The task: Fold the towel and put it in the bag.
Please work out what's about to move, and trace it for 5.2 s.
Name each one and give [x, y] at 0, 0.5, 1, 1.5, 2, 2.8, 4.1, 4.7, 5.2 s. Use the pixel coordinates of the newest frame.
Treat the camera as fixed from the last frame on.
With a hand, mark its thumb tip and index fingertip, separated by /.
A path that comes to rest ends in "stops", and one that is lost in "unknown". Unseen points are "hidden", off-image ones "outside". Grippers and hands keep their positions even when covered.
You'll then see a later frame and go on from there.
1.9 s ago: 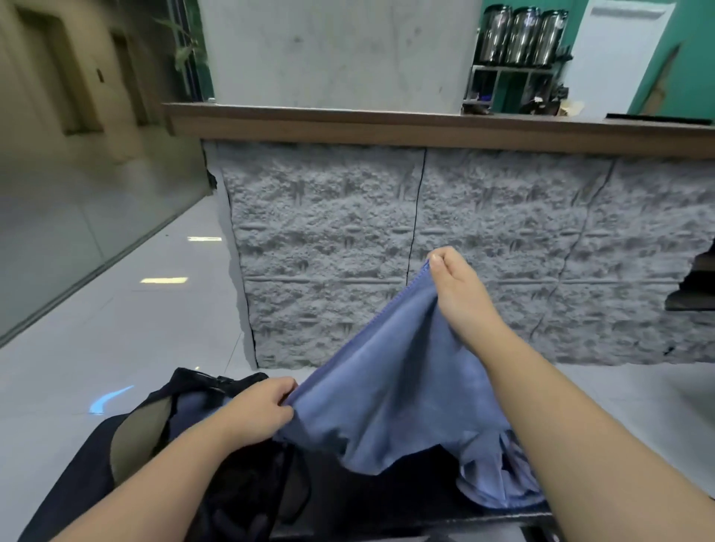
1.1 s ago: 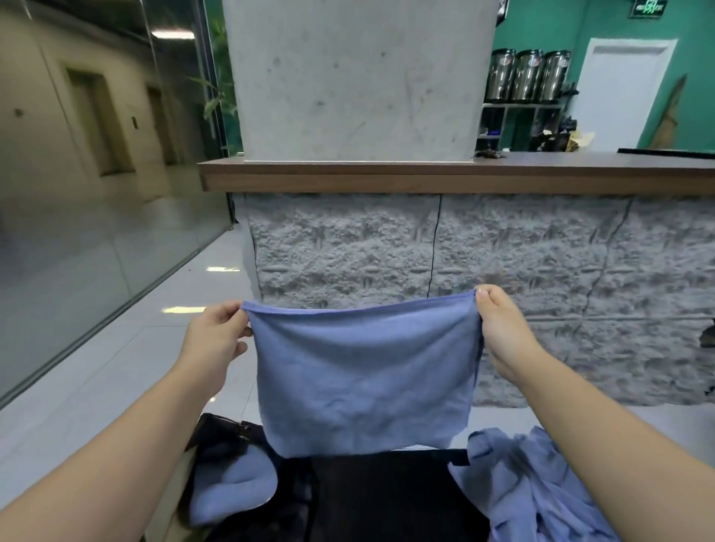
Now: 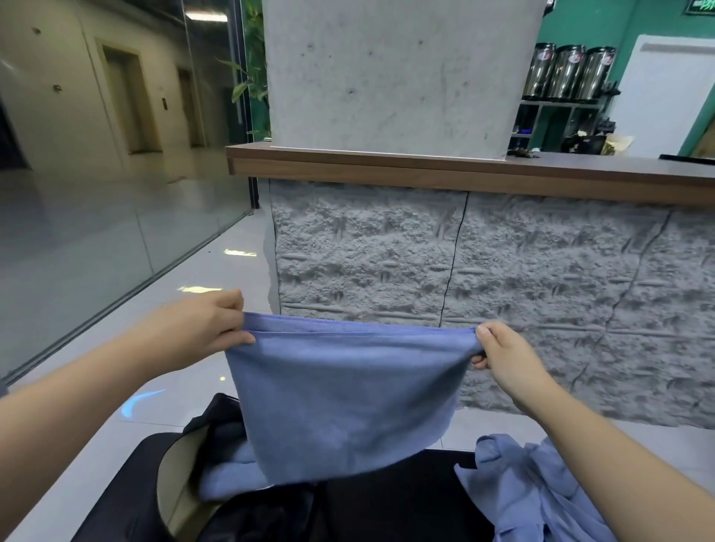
blue towel: [346, 393] [356, 402] [367, 422] [380, 471] [385, 489] [372, 504] [403, 481] [410, 504] [406, 477]
left hand: [251, 331]/[218, 340] [252, 315]/[232, 333] [259, 365]/[262, 364] [358, 409]/[377, 392] [382, 408]/[392, 400] [381, 413]/[374, 413] [352, 424]/[338, 446] [358, 461]/[360, 476] [335, 410]/[330, 409]
right hand: [480, 326]/[473, 343] [490, 326]/[489, 345] [479, 358]/[476, 375] [390, 368]/[383, 387] [390, 399]/[386, 412] [383, 421]/[373, 417] [422, 415]/[412, 413] [417, 421]/[407, 419] [443, 412]/[431, 409]

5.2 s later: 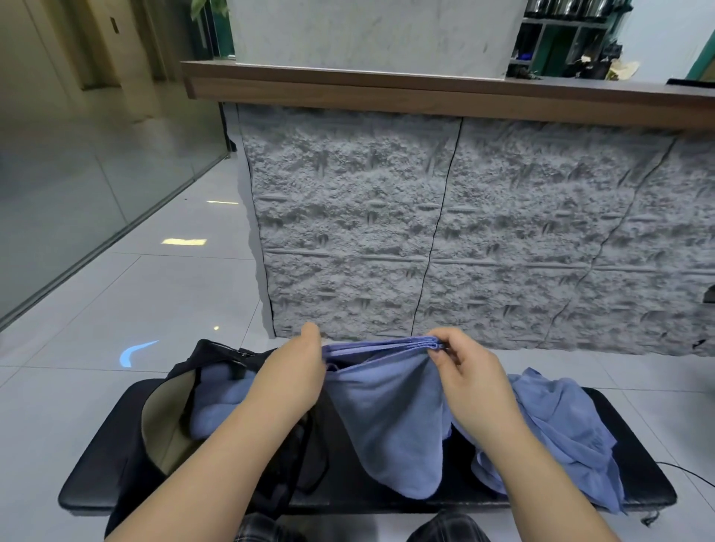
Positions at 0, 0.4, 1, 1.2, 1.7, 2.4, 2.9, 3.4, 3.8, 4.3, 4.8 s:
blue towel: [391, 411] [391, 410] [384, 415] [387, 418] [389, 418] [393, 418] [371, 484] [360, 459] [366, 440] stops
left hand: [318, 350]/[312, 349] [324, 369]/[367, 370] [356, 384]/[327, 384] [348, 377]/[330, 380] [342, 372]/[321, 398] [347, 393]/[328, 392] [337, 438]/[316, 423] [331, 397]/[333, 398] [339, 364]/[337, 367] [350, 435]/[345, 404] [344, 496]/[340, 457]
right hand: [430, 347]/[418, 345] [443, 347]/[431, 339] [449, 346]/[444, 338] [439, 348]/[430, 342] [428, 357]/[417, 355] [452, 352]/[443, 350] [431, 426]/[423, 431] [409, 407]/[403, 406] [409, 374]/[404, 376] [391, 453]/[386, 423] [412, 489]/[421, 484]

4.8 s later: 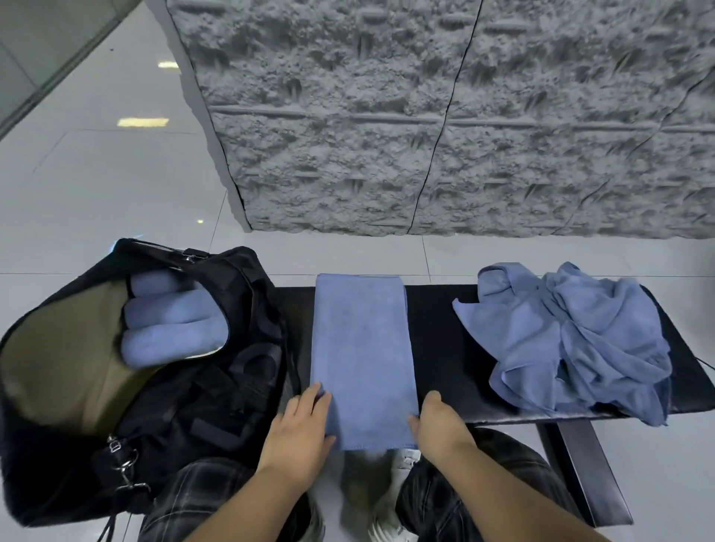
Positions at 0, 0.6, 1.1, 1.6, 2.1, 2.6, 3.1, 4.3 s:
left hand: [336, 426]/[329, 381] [315, 463]/[327, 433] [331, 471]/[330, 437] [322, 401]/[319, 406] [327, 456]/[337, 425] [327, 409]/[340, 403] [323, 407]/[334, 401] [329, 415]/[345, 409]
right hand: [420, 412]/[429, 404] [418, 433]/[396, 418] [409, 419]/[411, 418] [411, 401]/[425, 405] [394, 445]/[394, 424] [406, 402]/[394, 398] [395, 406]/[391, 395] [397, 389]/[406, 397]

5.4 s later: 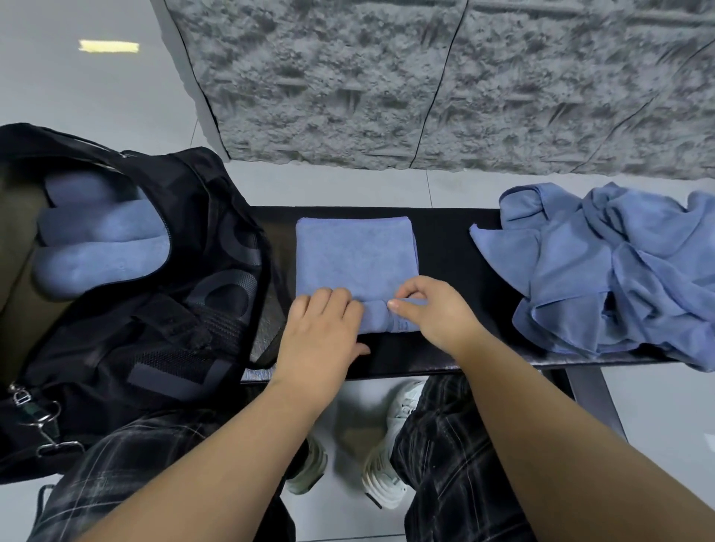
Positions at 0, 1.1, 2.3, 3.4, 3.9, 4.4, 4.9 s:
blue towel: [357, 277] [359, 294] [354, 273] [312, 243] [283, 229] [132, 202] [30, 126]
left hand: [355, 354]/[346, 324] [363, 308]/[354, 295] [330, 267]/[328, 272] [326, 247]/[325, 247] [307, 226]/[293, 215] [75, 239]/[90, 222] [66, 324]/[114, 300]
right hand: [388, 301]/[393, 301] [389, 303]/[401, 302] [373, 327]/[378, 286] [326, 264]/[338, 257] [288, 259]/[290, 246] [73, 225]/[139, 181] [35, 188]/[56, 122]

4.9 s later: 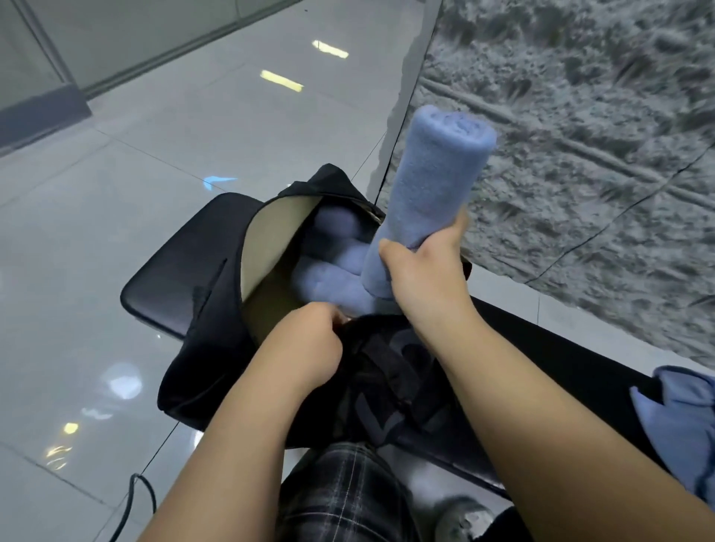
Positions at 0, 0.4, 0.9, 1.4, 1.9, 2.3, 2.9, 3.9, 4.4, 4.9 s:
blue towel: [425, 203] [354, 264] [328, 295] [326, 312] [331, 320] [346, 324] [351, 324] [325, 322] stops
left hand: [321, 330]/[349, 323] [350, 361]/[388, 374] [339, 358]/[374, 371] [341, 367]/[369, 383] [310, 352]/[314, 328] [326, 347]/[324, 314] [341, 342]/[345, 309] [358, 338]/[374, 321] [500, 423]/[520, 391] [527, 468]/[524, 415]
right hand: [388, 237]/[426, 201] [352, 306]/[366, 268] [345, 343]/[354, 305] [356, 320]/[349, 293] [358, 334]/[349, 311] [385, 343]/[376, 311] [390, 336]/[380, 309] [426, 358]/[392, 332] [605, 436]/[620, 387] outside

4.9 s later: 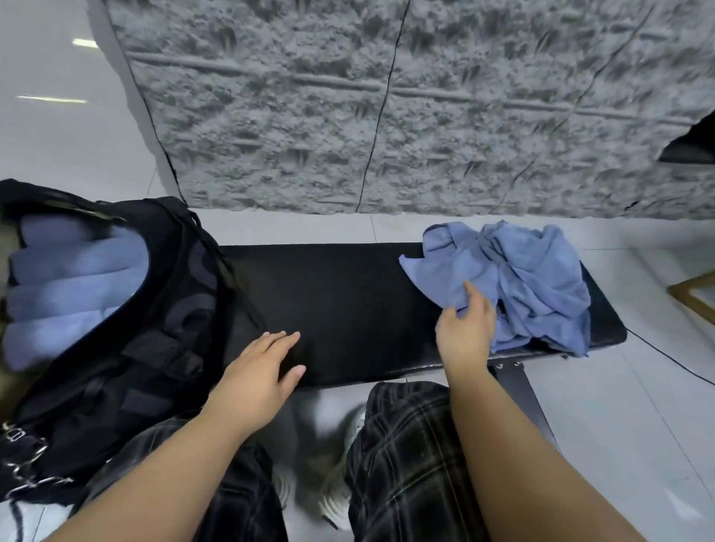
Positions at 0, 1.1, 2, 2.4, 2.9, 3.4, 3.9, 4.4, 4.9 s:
blue towel: [475, 274] [451, 297] [418, 296] [464, 294] [488, 365] [423, 466] [311, 488] [290, 454] outside
left hand: [302, 358]/[298, 320] [304, 343]/[304, 315] [207, 332]/[222, 336] [332, 361]/[340, 347] [384, 380]/[368, 334] [298, 402]/[378, 412] outside/[43, 391] [13, 346]/outside [237, 385]/[263, 424]
right hand: [458, 307]/[469, 280] [334, 328]/[329, 318] [415, 304]/[423, 299] [362, 303]/[381, 342] [339, 340]/[324, 405] [372, 371]/[450, 337] [452, 336]/[455, 327] [441, 289]/[424, 291] [308, 372]/[331, 378]

